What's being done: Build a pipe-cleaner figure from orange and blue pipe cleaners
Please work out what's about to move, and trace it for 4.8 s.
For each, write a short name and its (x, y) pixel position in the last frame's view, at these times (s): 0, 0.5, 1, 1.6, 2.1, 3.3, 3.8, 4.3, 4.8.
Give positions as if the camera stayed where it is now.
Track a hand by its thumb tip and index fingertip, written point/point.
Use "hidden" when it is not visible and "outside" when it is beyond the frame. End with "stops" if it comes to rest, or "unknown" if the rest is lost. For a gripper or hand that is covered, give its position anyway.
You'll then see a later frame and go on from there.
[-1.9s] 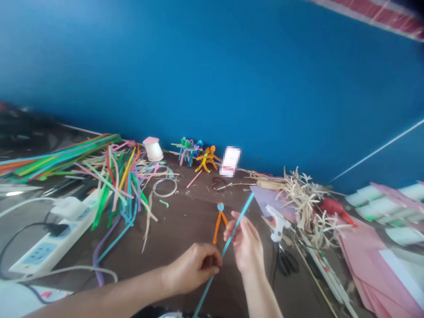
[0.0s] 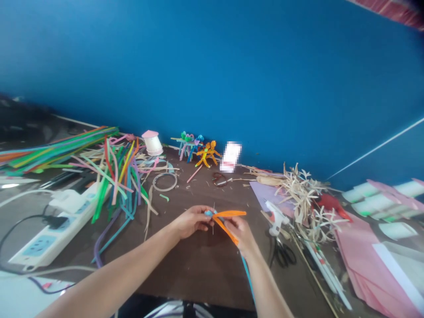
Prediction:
orange pipe-cleaner figure with blue head: (219, 218) (218, 220) (217, 216) (217, 220) (216, 220) (218, 221) (219, 225) stops
light blue pipe cleaner: (244, 262) (243, 266) (243, 267) (247, 274) (250, 281) (255, 294) (256, 304) stops
left hand: (213, 217)/(215, 213) (211, 218)/(213, 216) (211, 215)/(212, 215) (211, 218)/(213, 218) (211, 217)/(211, 217) (214, 220)/(213, 221) (215, 222)/(214, 223) (215, 225)/(214, 223) (215, 226)/(214, 225)
right hand: (223, 220)/(220, 219) (219, 223)/(215, 222) (224, 230)/(215, 219) (224, 221)/(218, 220) (225, 221)/(219, 221) (224, 224)/(220, 225) (222, 226)/(216, 225) (224, 226)/(218, 225) (225, 228)/(218, 228)

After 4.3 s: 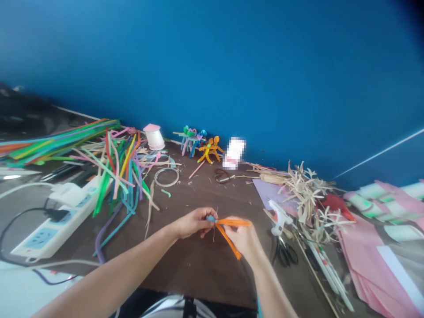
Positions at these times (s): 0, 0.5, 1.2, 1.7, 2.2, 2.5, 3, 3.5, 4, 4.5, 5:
light blue pipe cleaner: (259, 305) (259, 305) (259, 307) hidden hidden hidden (245, 260) hidden hidden hidden (245, 259)
right hand: (227, 224)/(220, 223) (227, 226)/(220, 226) (228, 227)/(221, 228) (223, 227)/(220, 230) (224, 230)/(221, 232) (222, 228)/(217, 230) stops

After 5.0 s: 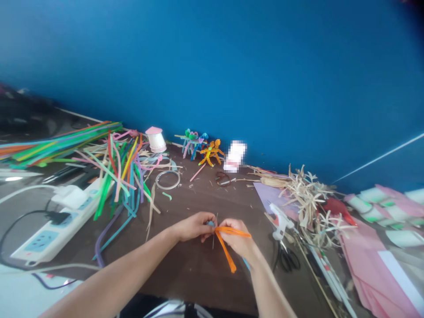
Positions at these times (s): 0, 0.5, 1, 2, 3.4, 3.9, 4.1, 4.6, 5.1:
light blue pipe cleaner: (246, 264) (244, 267) (243, 269) (244, 270) (237, 266) stops
white hot glue gun: (282, 219) (282, 219) (282, 219) (282, 219) (243, 218) (242, 218) (241, 219) (282, 216) (279, 220)
right hand: (221, 232)/(219, 235) (220, 229)/(218, 233) (220, 229)/(218, 234) (221, 229)/(219, 229) (251, 234)/(254, 228) (251, 234)/(254, 230) (251, 234)/(255, 230) (281, 220)/(285, 226) (229, 227)/(224, 231)

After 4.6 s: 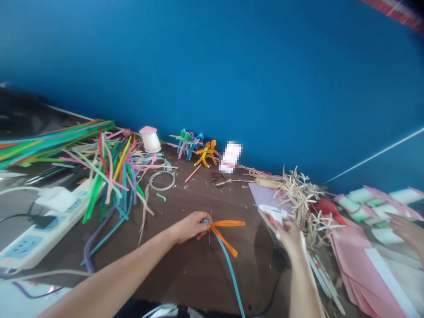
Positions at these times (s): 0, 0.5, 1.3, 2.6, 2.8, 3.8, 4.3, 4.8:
light blue pipe cleaner: (231, 268) (230, 268) (231, 271) (223, 276) (222, 276) (222, 273) (220, 271) (223, 275)
right hand: (275, 221)/(278, 226) (224, 229)/(219, 232) (213, 230)/(210, 223) (216, 234)/(213, 235) (216, 233)/(212, 235) (215, 234)/(210, 226) (216, 232)/(209, 228) (218, 232)/(211, 232)

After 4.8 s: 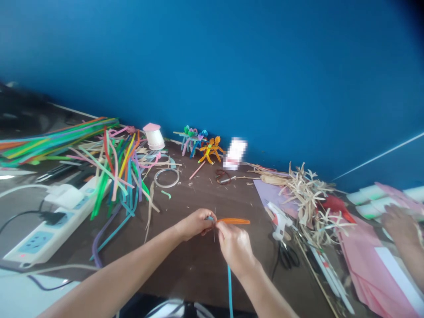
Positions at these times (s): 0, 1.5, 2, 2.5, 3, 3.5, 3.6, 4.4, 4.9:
light blue pipe cleaner: (229, 272) (231, 281) (232, 282) (242, 276) (280, 257) (257, 267) (247, 267) (233, 266) (231, 265)
left hand: (215, 224)/(216, 226) (215, 221)/(215, 222) (214, 222)/(215, 222) (214, 228)/(217, 228) (218, 229)/(216, 229) (217, 217)/(214, 218) stops
right hand: (224, 230)/(217, 230) (221, 234)/(217, 223) (222, 233)/(220, 230) (221, 224)/(221, 226) (219, 221)/(221, 224) (218, 217)/(215, 218) (218, 217)/(214, 218) (218, 220)/(217, 220) (217, 221)/(216, 225)

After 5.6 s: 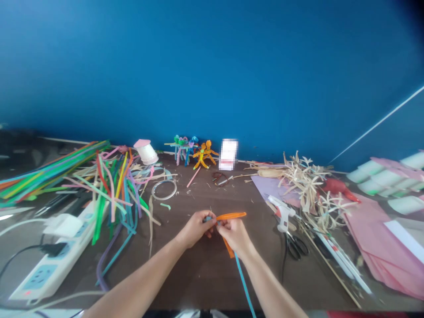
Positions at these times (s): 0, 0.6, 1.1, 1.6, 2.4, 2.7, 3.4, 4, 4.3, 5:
orange pipe-cleaner figure with blue head: (220, 218) (220, 218) (221, 218) (220, 232) (219, 219) (220, 218) (219, 216) (219, 228) (221, 224) hidden
light blue pipe cleaner: (239, 266) (238, 265) (248, 298) (260, 256) (262, 264) (250, 271) (256, 294) (261, 257) (268, 241) (235, 264)
left hand: (218, 220)/(216, 222) (217, 221)/(217, 219) (217, 220)/(217, 222) (219, 228)/(218, 230) (217, 218)/(212, 222) (218, 218)/(216, 219) (214, 219)/(214, 222) (218, 223)/(217, 225) (217, 222)/(215, 224) unknown
right hand: (218, 226)/(220, 234) (218, 226)/(216, 231) (223, 231)/(220, 230) (224, 221)/(222, 223) (220, 222)/(219, 228) (222, 221)/(218, 227) (223, 228)/(219, 229) (223, 216)/(220, 218) (222, 216)/(222, 221) (217, 220)/(216, 224)

